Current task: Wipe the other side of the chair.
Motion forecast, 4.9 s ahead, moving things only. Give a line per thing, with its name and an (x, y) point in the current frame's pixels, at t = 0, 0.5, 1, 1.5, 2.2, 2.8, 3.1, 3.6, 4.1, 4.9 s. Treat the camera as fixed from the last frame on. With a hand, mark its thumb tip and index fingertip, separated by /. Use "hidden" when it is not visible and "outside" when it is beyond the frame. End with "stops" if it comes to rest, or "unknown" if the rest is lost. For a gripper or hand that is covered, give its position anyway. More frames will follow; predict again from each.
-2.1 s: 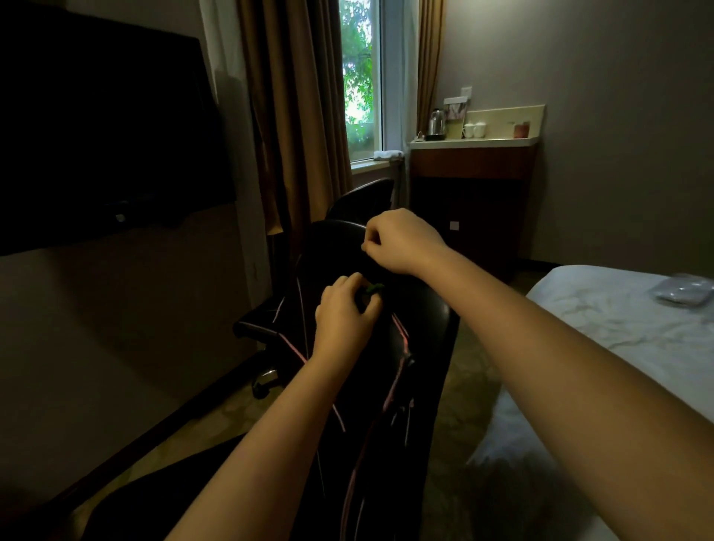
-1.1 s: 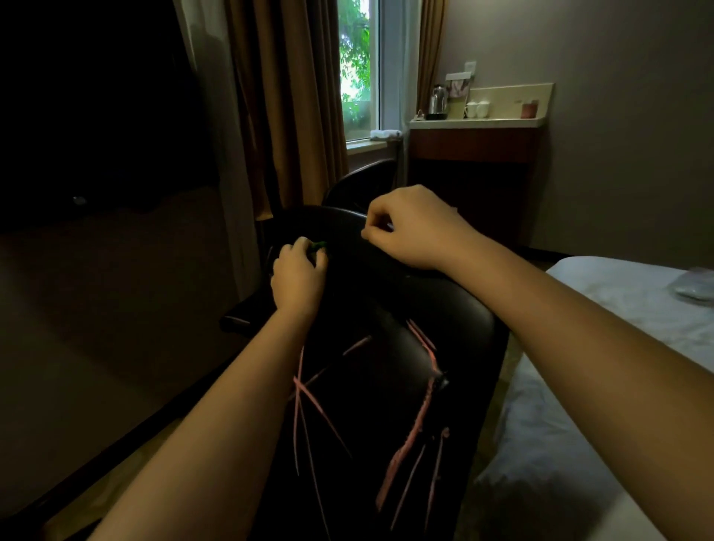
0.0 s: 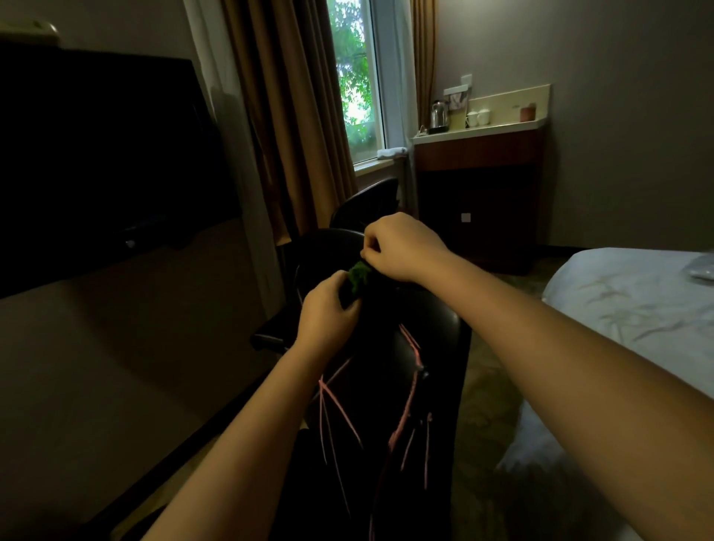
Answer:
green cleaning cloth: (356, 281) (399, 326) (422, 383) (426, 377) (371, 291) (336, 267) (342, 270) (388, 293) (427, 353) (422, 359)
black office chair with pink marks: (368, 390) (366, 436) (375, 491) (382, 483) (372, 397) (360, 390) (361, 390) (379, 403) (347, 446) (347, 437)
left hand: (359, 294)/(360, 279) (404, 347)/(399, 324) (453, 402)/(419, 344) (443, 392)/(428, 360) (377, 302)/(365, 272) (342, 275)/(330, 258) (347, 277)/(338, 259) (390, 306)/(395, 273) (437, 369)/(432, 330) (433, 374)/(430, 354)
right hand: (360, 248)/(366, 255) (374, 247)/(379, 257) (382, 251)/(387, 262) (380, 251)/(386, 260) (371, 241)/(376, 250) (364, 239)/(368, 244) (369, 225)/(371, 231) (385, 211)/(389, 224) (382, 245)/(392, 253) (381, 260)/(384, 265)

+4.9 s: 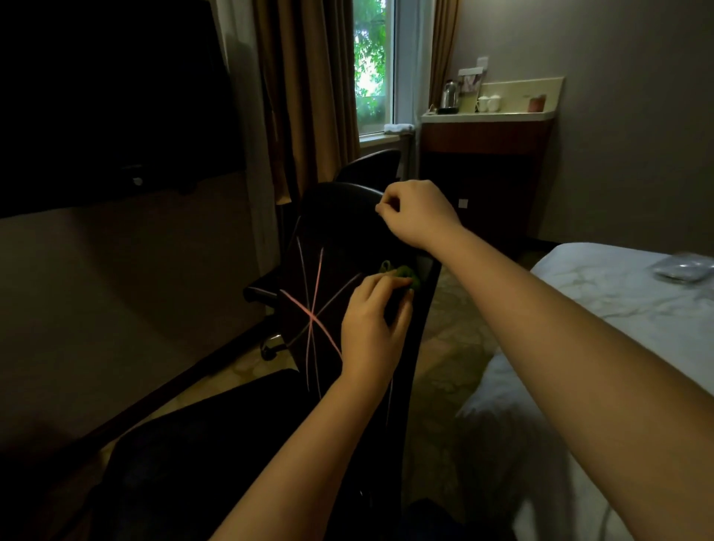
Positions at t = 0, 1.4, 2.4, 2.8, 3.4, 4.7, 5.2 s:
green cleaning cloth: (402, 282) (328, 265) (397, 289) (392, 303) (378, 322) (383, 320) (371, 340)
black office chair with pink marks: (332, 346) (341, 315) (332, 345) (328, 353) (321, 354) (322, 358) (347, 319)
left hand: (409, 294)/(408, 279) (328, 265)/(332, 260) (404, 294)/(400, 274) (392, 312)/(390, 300) (381, 326)/(380, 312) (384, 333)/(380, 317) (378, 352)/(372, 339)
right hand: (377, 203)/(379, 209) (372, 196)/(372, 203) (372, 205)/(375, 213) (371, 216)/(377, 222) stops

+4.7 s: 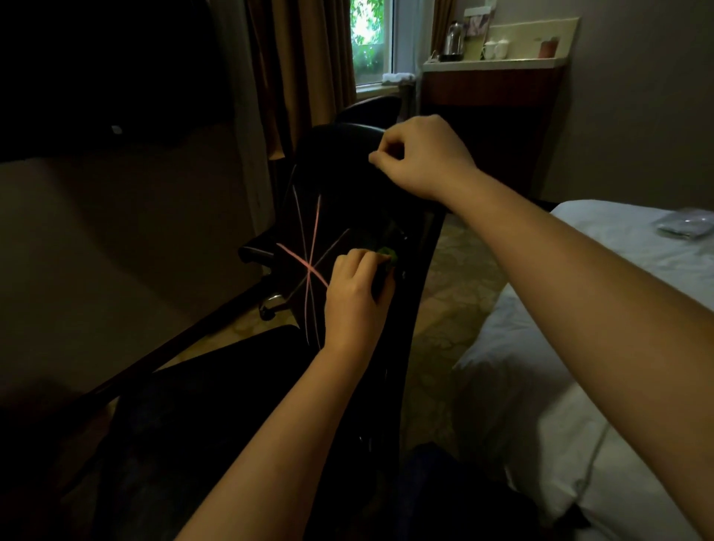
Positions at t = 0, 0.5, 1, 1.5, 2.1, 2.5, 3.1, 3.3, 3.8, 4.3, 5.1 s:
green cleaning cloth: (385, 263) (372, 284) (397, 214) (393, 236) (370, 289) (362, 294) (394, 224) (392, 235) (372, 282) (358, 293) (375, 275)
black office chair with pink marks: (321, 303) (347, 265) (342, 284) (334, 284) (347, 271) (351, 278) (339, 278) (336, 284) (349, 267) (345, 277) (383, 362)
left hand: (385, 277)/(381, 261) (379, 296)/(374, 283) (404, 219)/(403, 210) (399, 247)/(393, 232) (380, 300)/(371, 287) (371, 305)/(366, 288) (399, 232)/(395, 218) (395, 245)/(392, 229) (379, 299)/(375, 282) (369, 301)/(365, 285) (381, 288)/(374, 275)
right hand: (368, 151)/(375, 158) (370, 149)/(377, 160) (368, 143)/(373, 156) (373, 141)/(377, 156) (379, 151)/(380, 166) (374, 150)/(374, 167) (376, 144)/(375, 160) (377, 146)/(376, 162) (380, 156)/(381, 172) (395, 156)/(393, 166) (434, 373)/(437, 360)

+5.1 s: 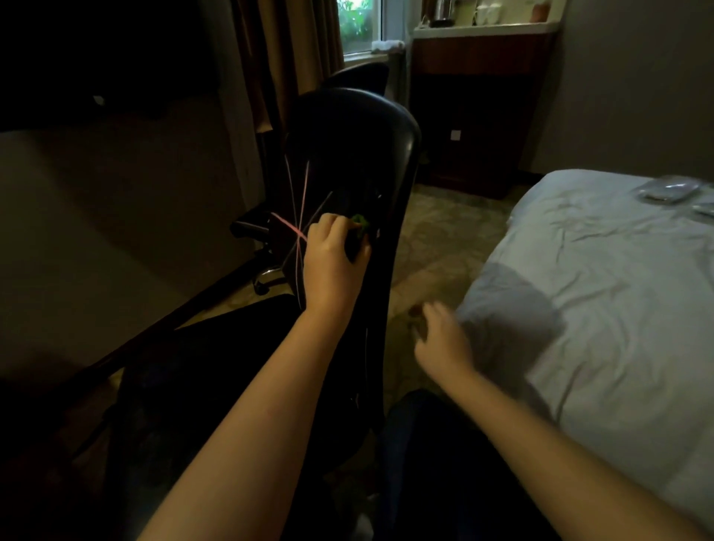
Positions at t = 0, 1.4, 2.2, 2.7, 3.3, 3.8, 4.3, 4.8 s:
green cleaning cloth: (357, 230) (368, 193) (342, 254) (325, 308) (367, 195) (356, 236) (329, 308) (334, 274)
left hand: (363, 241)/(356, 230) (370, 199)/(364, 190) (351, 265)/(341, 258) (333, 316)/(328, 305) (370, 202)/(362, 188) (358, 250)/(350, 238) (337, 317)/(331, 306) (339, 279)/(335, 272)
right hand: (415, 323)/(418, 311) (419, 404)/(418, 397) stops

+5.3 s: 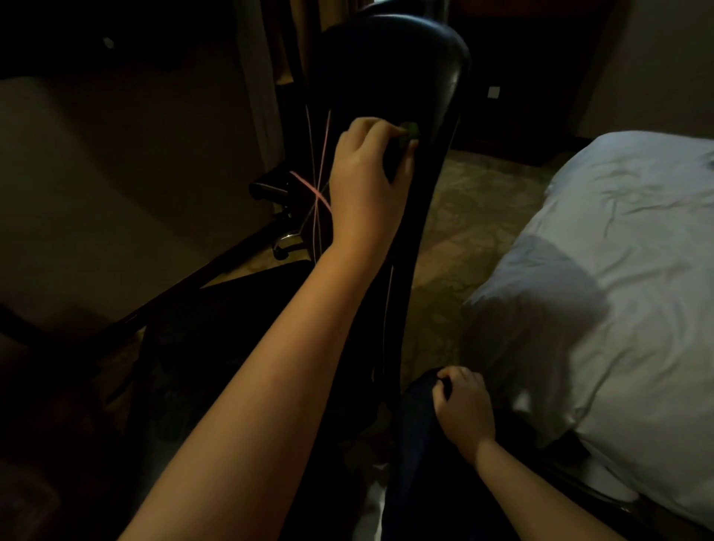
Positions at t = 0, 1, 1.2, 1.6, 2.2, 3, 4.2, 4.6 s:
green cleaning cloth: (404, 136) (346, 278) (341, 289) (361, 224) (393, 145) (340, 283) (390, 160) (367, 214)
left hand: (406, 145)/(395, 137) (354, 287)/(350, 282) (349, 299)/(347, 292) (356, 235)/(357, 220) (395, 159)/(391, 135) (343, 306)/(345, 283) (388, 191)/(388, 165) (367, 241)/(367, 219)

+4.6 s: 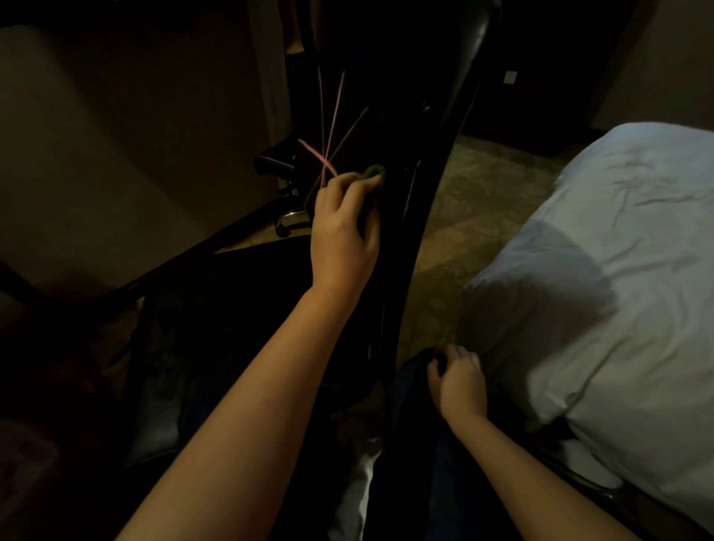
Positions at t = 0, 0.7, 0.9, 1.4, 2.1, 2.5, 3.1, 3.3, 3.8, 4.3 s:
green cleaning cloth: (374, 176) (340, 255) (345, 239) (391, 127) (377, 169) (345, 248) (338, 264) (347, 231) (386, 146) (351, 230)
left hand: (372, 205)/(373, 182) (345, 277)/(343, 254) (351, 261)/(349, 237) (393, 156)/(393, 124) (378, 191)/(375, 175) (352, 270)/(349, 250) (343, 288)/(339, 255) (349, 256)/(346, 224) (385, 167)/(382, 137) (354, 245)/(352, 232)

